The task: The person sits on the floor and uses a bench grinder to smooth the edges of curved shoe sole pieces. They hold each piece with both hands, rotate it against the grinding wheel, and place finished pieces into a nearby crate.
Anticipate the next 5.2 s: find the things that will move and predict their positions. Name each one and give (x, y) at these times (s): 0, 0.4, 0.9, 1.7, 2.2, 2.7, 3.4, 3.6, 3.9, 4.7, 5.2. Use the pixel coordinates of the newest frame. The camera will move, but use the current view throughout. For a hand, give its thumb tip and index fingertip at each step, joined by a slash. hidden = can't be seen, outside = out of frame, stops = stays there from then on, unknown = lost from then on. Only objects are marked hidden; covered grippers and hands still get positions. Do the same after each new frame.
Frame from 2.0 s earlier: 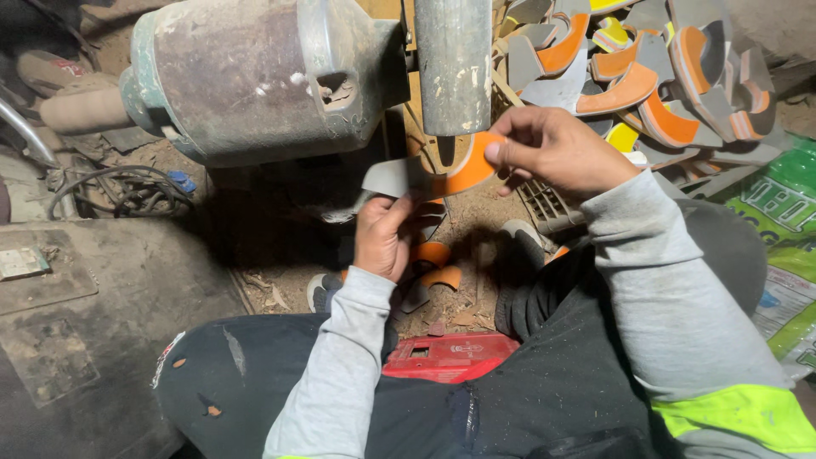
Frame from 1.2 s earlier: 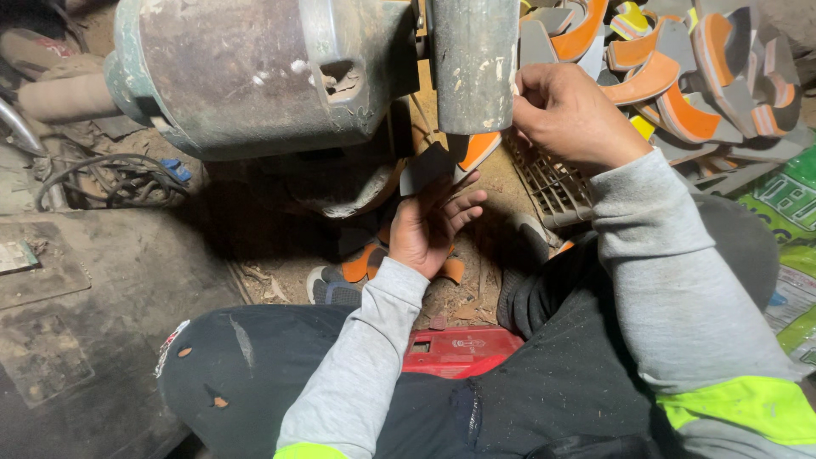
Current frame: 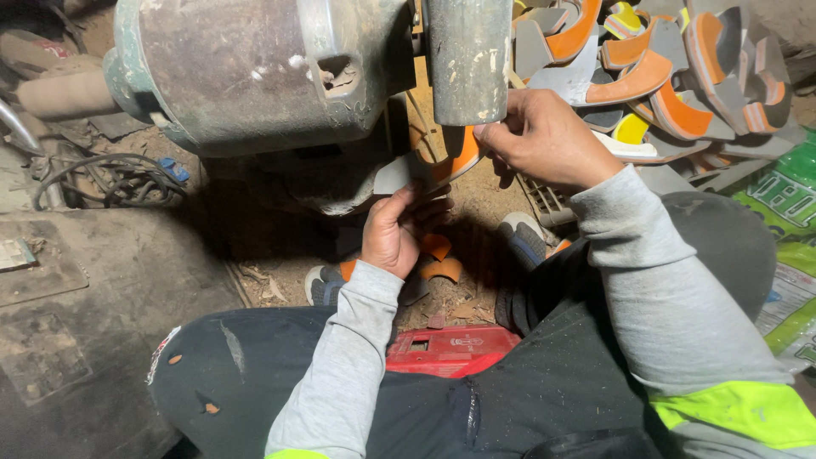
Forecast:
curved orange and grey sole piece: (433, 175) (433, 177) (418, 189) (452, 155) (444, 157) (432, 170) (412, 205) (413, 199) (434, 171) (400, 196) (404, 235)
left hand: (407, 186)/(430, 181) (394, 190)/(408, 192) (398, 205)/(399, 191) (430, 178)/(447, 168) (421, 174)/(444, 166) (403, 185)/(418, 182) (395, 215)/(393, 191) (395, 207)/(395, 188) (406, 180)/(418, 174) (373, 199)/(380, 186) (376, 222)/(387, 212)
right hand: (478, 127)/(482, 141) (471, 155)/(484, 169) (471, 202)/(464, 188) (503, 101)/(505, 113) (492, 108)/(498, 119) (471, 137)/(481, 145) (465, 230)/(471, 211) (470, 219)/(468, 201) (488, 137)/(496, 141) (463, 208)/(469, 198) (468, 247)/(451, 230)

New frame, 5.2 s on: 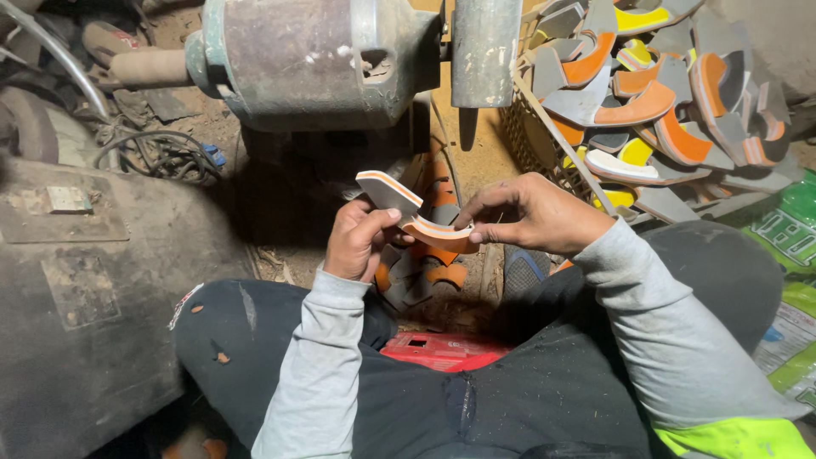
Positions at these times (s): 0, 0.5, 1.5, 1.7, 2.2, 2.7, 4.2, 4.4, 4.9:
curved orange and grey sole piece: (416, 222) (417, 235) (385, 252) (386, 269) (391, 278) stops
curved orange and grey sole piece: (436, 277) (436, 277) (436, 277) (436, 277) (443, 270) (496, 228) (523, 164) (511, 174) (520, 169)
orange and grey layered sole piece: hidden hidden (652, 54) (656, 34) stops
left hand: (392, 212)/(403, 205) (381, 216)/(395, 206) (419, 245)/(411, 245) (428, 252)/(410, 230) (471, 284)/(477, 273) (468, 227)/(472, 202) (540, 211)/(547, 217) (527, 230)/(530, 230) (541, 213)/(544, 221)
right hand: (473, 239)/(459, 223) (513, 199)/(526, 191) (661, 107)/(683, 75) (602, 128)/(611, 104) (535, 174)/(541, 147) (513, 186)/(519, 159) (485, 121)/(478, 111) (494, 132)/(492, 144) (485, 108)/(477, 105)

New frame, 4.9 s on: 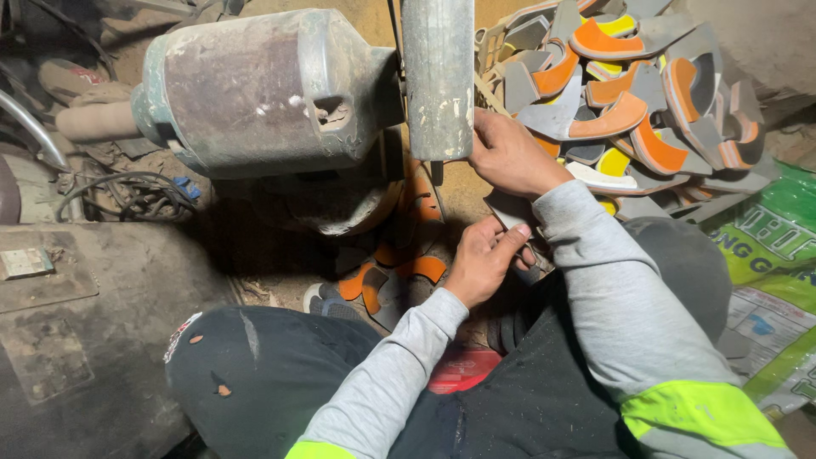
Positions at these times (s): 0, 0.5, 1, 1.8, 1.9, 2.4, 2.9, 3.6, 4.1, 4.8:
curved orange and grey sole piece: (497, 194) (481, 195) (494, 198) (490, 191) (491, 190) (483, 181) (485, 180) (489, 189) (470, 195) (458, 189)
left hand: (524, 230)/(528, 236) (498, 244)/(487, 248) (523, 233)/(525, 239) (521, 220)/(500, 206) (532, 213)/(517, 199) (538, 185)/(531, 172) (546, 188)/(539, 186) (525, 225)/(527, 203) (494, 218)/(498, 223) (469, 207)/(479, 217)
right hand: (457, 129)/(450, 125) (474, 158)/(464, 155) (449, 134)/(439, 122) (470, 189)/(469, 156) (475, 193)/(464, 157) (470, 186)/(464, 133) (467, 180)/(461, 132) (459, 155)/(471, 141) (454, 141)/(456, 124) (449, 133)/(467, 125)

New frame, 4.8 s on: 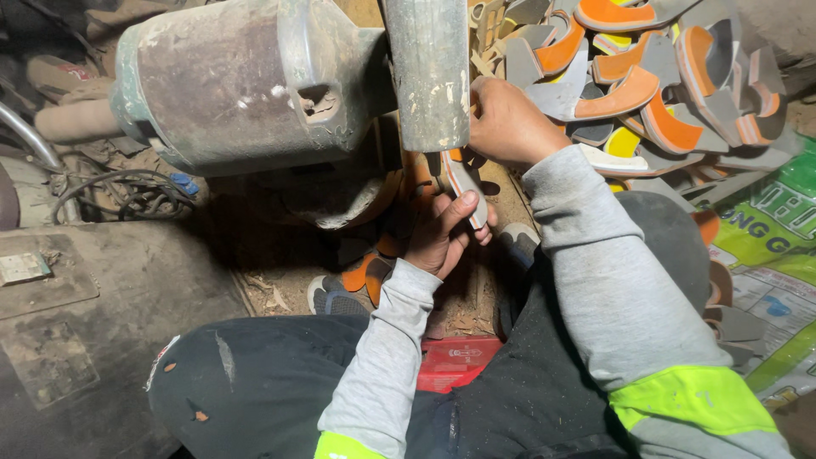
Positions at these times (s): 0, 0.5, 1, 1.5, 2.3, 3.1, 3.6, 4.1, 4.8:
curved orange and grey sole piece: (459, 176) (456, 168) (454, 165) (458, 181) (494, 184) (491, 179) (464, 176) (458, 162) (468, 178)
left hand: (470, 194)/(481, 204) (462, 190)/(476, 203) (457, 182)/(478, 190) (480, 210)/(491, 217) (523, 228)/(497, 224) (538, 214)/(532, 195) (483, 206)/(497, 213) (458, 179)/(488, 181) (494, 207)/(508, 211)
right hand: (448, 117)/(467, 108) (448, 115)/(472, 108) (448, 112)/(471, 107) (447, 126)/(461, 117) (493, 158)/(458, 146) (458, 158)/(449, 134) (462, 127)/(460, 106) (465, 108)/(470, 92) (455, 135)/(454, 108)

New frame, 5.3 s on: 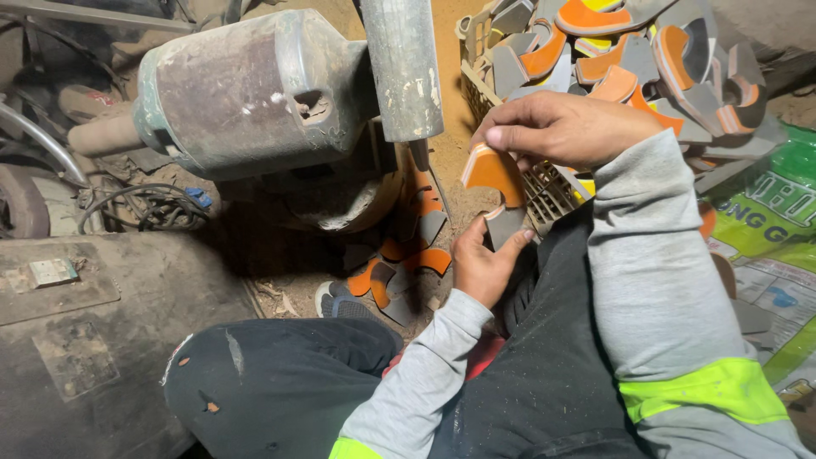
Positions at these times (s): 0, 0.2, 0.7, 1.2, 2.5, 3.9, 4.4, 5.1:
curved orange and grey sole piece: (500, 191) (495, 189) (488, 183) (494, 173) (469, 159) (465, 164) (446, 159) (444, 148)
left hand: (529, 232)/(510, 219) (494, 220)/(490, 204) (496, 223)/(480, 200) (495, 230)/(477, 197) (530, 173)/(546, 157) (498, 202)/(501, 169) (461, 190)/(466, 175) (451, 176)/(458, 154)
right hand: (488, 145)/(480, 149) (478, 159)/(483, 158) (484, 152)/(473, 136) (485, 157)/(493, 142) (463, 158)/(468, 132) (452, 137)/(470, 128) (447, 110)/(463, 118) (446, 92)/(458, 102)

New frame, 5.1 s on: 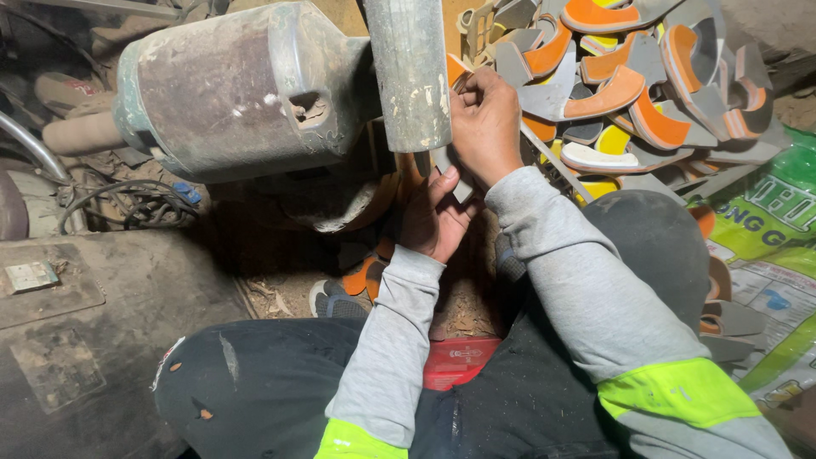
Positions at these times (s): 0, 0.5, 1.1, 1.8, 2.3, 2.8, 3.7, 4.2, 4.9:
curved orange and grey sole piece: (442, 147) (446, 162) (470, 190) (459, 156) (462, 161) (444, 152) (500, 194) (470, 170) (469, 163)
left hand: (450, 176)/(457, 153) (471, 186)/(471, 184) (500, 219)/(498, 217) (541, 146)/(553, 131) (517, 200)/(523, 183) (458, 187)/(464, 187) (554, 215)/(554, 212) (493, 207)/(499, 208) (521, 195)/(535, 182)
right hand: (446, 88)/(458, 99) (446, 108)/(458, 114) (476, 174)/(470, 166) (467, 152)/(455, 124) (456, 132)/(473, 125) (444, 109)/(465, 102) (484, 178)/(478, 166) (475, 133)/(481, 142) (463, 148)/(471, 119)

